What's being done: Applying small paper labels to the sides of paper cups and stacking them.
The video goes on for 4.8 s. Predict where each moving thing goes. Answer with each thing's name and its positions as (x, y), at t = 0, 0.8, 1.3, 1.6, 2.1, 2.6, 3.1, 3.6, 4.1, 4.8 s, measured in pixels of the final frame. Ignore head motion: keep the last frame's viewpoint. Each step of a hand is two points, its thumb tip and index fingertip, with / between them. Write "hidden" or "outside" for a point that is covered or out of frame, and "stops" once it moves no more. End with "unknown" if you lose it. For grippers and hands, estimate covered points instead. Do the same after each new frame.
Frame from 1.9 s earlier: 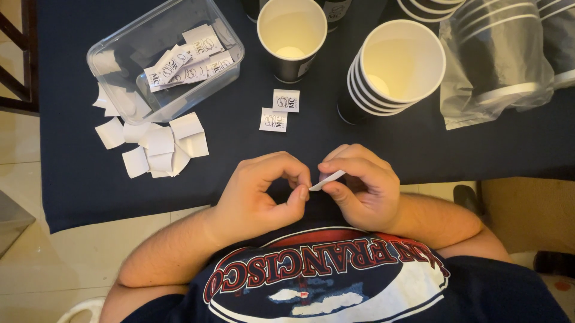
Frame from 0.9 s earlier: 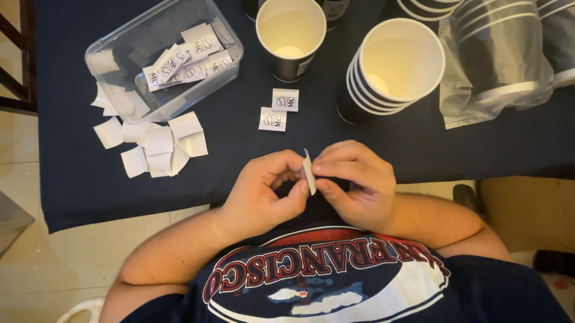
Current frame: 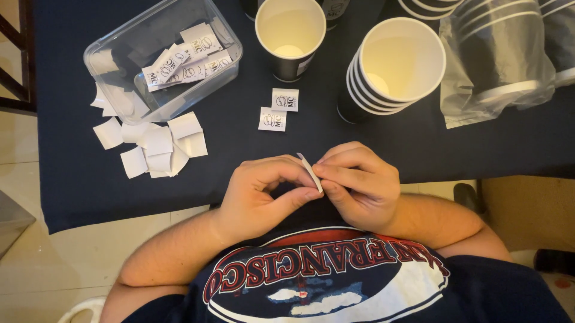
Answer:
white MC logo label: (310, 171) (305, 165) (304, 163) (306, 167) (304, 173) (307, 176) (318, 185) (322, 195) (318, 198) (319, 201)
left hand: (320, 191)/(316, 187) (317, 186)/(311, 182) (315, 185)/(312, 183) (313, 182)/(313, 182) (314, 188)/(311, 188) (318, 189)/(314, 191) (312, 197)/(317, 192) (313, 206)/(318, 201) (316, 203)/(316, 199) (317, 205)/(313, 203)
right hand: (322, 179)/(316, 170) (317, 179)/(315, 177) (318, 179)/(315, 176) (317, 180)/(315, 177) (320, 188)/(316, 183) (321, 185)/(316, 185) (315, 194)/(320, 189) (322, 198)/(322, 185) (325, 199)/(323, 189) (326, 202)/(324, 192)

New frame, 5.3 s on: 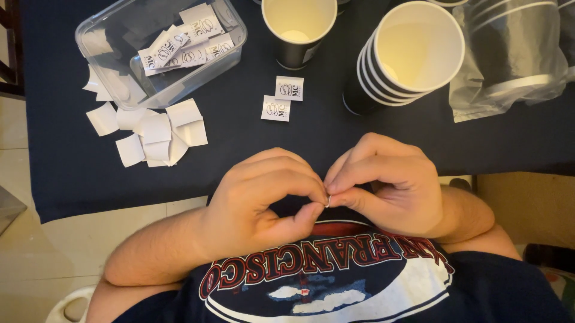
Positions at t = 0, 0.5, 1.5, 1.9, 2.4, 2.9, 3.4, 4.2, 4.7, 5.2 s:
white MC logo label: (328, 200) (330, 203) (337, 193) (340, 193) (339, 199) stops
left hand: (324, 203)/(322, 202) (324, 201)/(323, 202) (315, 209)/(329, 204) (315, 211)/(330, 204) (308, 218)/(330, 214) (309, 213)/(325, 212) (306, 218)/(328, 219) (303, 220)/(329, 220) (299, 221)/(327, 221) (297, 222)/(326, 219)
right hand: (332, 201)/(331, 190) (335, 203)/(335, 195) (346, 220)/(349, 212) (341, 218)/(346, 214) (343, 225)/(345, 222) (337, 225)/(344, 219) (335, 228)/(343, 221) stops

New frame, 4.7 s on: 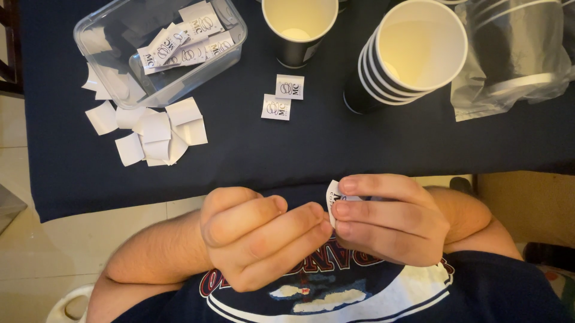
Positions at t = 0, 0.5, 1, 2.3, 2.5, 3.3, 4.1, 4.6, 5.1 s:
white MC logo label: (337, 199) (336, 199) (334, 199) (323, 189) (324, 185) (326, 206) (325, 203) stops
left hand: (299, 223)/(328, 222) (297, 224)/(327, 220) (305, 221)/(327, 216) (316, 190)/(318, 185) (300, 203)/(322, 192) (309, 217)/(321, 211) (303, 220)/(320, 214) (306, 221)/(319, 217) (307, 218)/(318, 215)
right hand: (334, 227)/(340, 223) (335, 227)/(340, 222) (335, 229)/(340, 223) (331, 195)/(332, 189) (330, 203)/(332, 199) (324, 217)/(333, 209) (328, 217)/(334, 213) (328, 220)/(333, 214) (326, 215)/(332, 212)

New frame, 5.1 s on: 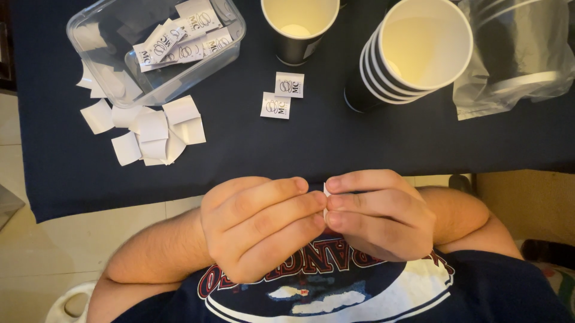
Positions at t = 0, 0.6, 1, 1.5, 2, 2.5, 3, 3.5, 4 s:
white MC logo label: (326, 201) (327, 201) (328, 202) (326, 218) (327, 216) (327, 213) (337, 227) (335, 186) (444, 116)
left hand: (308, 219)/(319, 215) (308, 220)/(320, 216) (308, 219)/(322, 217) (304, 228)/(319, 219) (309, 219)/(321, 218) (303, 220)/(322, 213) (305, 214)/(315, 205) (304, 174)/(302, 169) (267, 113)/(282, 71)
right hand: (328, 214)/(334, 211) (327, 216)/(334, 212) (328, 214)/(334, 213) (327, 221)/(334, 217) (324, 216)/(333, 213) (324, 217)/(334, 208) (379, 222)/(335, 195) (360, 185)/(357, 183) (474, 116)/(461, 105)

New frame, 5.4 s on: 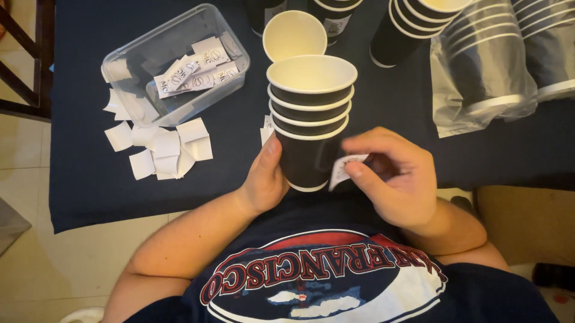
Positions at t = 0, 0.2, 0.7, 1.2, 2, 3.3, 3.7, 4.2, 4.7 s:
white MC logo label: (346, 169) (365, 171) (391, 168) (332, 166) (321, 169) (308, 165) (321, 181) (332, 216) (322, 151)
black paper cup: (308, 159) (310, 160) (305, 165) (306, 164) (304, 163) (299, 164) (313, 178) (326, 205) (292, 58)
black paper cup: (309, 130) (311, 132) (304, 135) (308, 132) (305, 131) (297, 126) (319, 141) (348, 174) (419, 133)
stack of black paper cups: (312, 90) (315, 91) (305, 97) (310, 94) (306, 93) (295, 90) (323, 104) (373, 149) (495, 103)
left hand: (276, 140)/(307, 114) (279, 141)/(305, 114) (273, 146)/(304, 112) (273, 138)/(313, 118) (271, 139)/(317, 120) (265, 131)/(311, 117) (288, 142)/(330, 131) (326, 208)/(344, 201) (321, 111)/(277, 12)
right hand: (348, 165)/(348, 146) (365, 174)/(372, 165) (394, 169)/(386, 170) (333, 179)/(341, 156) (325, 165)/(332, 163) (306, 180)/(340, 167) (334, 169)/(365, 128) (387, 192)/(355, 92) (493, 140)/(455, 81)

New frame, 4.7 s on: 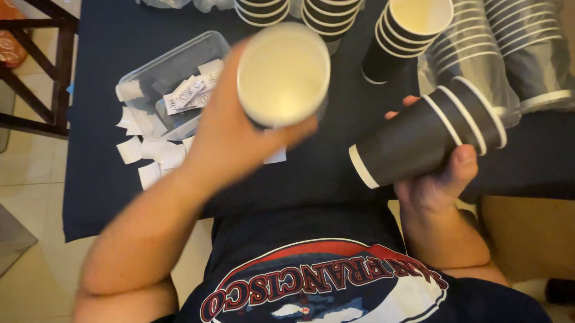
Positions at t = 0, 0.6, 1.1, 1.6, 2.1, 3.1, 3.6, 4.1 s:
white MC logo label: (314, 162) (301, 91) stops
black paper cup: (283, 81) (290, 58) stops
black paper cup: (404, 145) (362, 148) (356, 148) (352, 151) (361, 148) (258, 164) (214, 134) (228, 127)
stack of black paper cups: (467, 117) (413, 122) (402, 122) (396, 124) (408, 121) (402, 102) (394, 91) (394, 91)
white MC logo label: (275, 136) (275, 136) (275, 136) (275, 136) (275, 136) (275, 136) (275, 136) (292, 143)
left hand: (309, 126)/(269, 44) (310, 94)/(242, 8) (293, 150)/(243, 102) (276, 170)/(244, 140) (317, 234)/(278, 197) (270, 208)/(254, 143) (236, 166)/(205, 125) (253, 158)/(212, 115)
right hand: (466, 149)/(433, 98) (395, 151)/(410, 92) (384, 149)/(402, 95) (381, 151)/(399, 98) (402, 150)/(403, 94) (378, 129)/(426, 63) (344, 144)/(369, 110) (304, 154)/(298, 145)

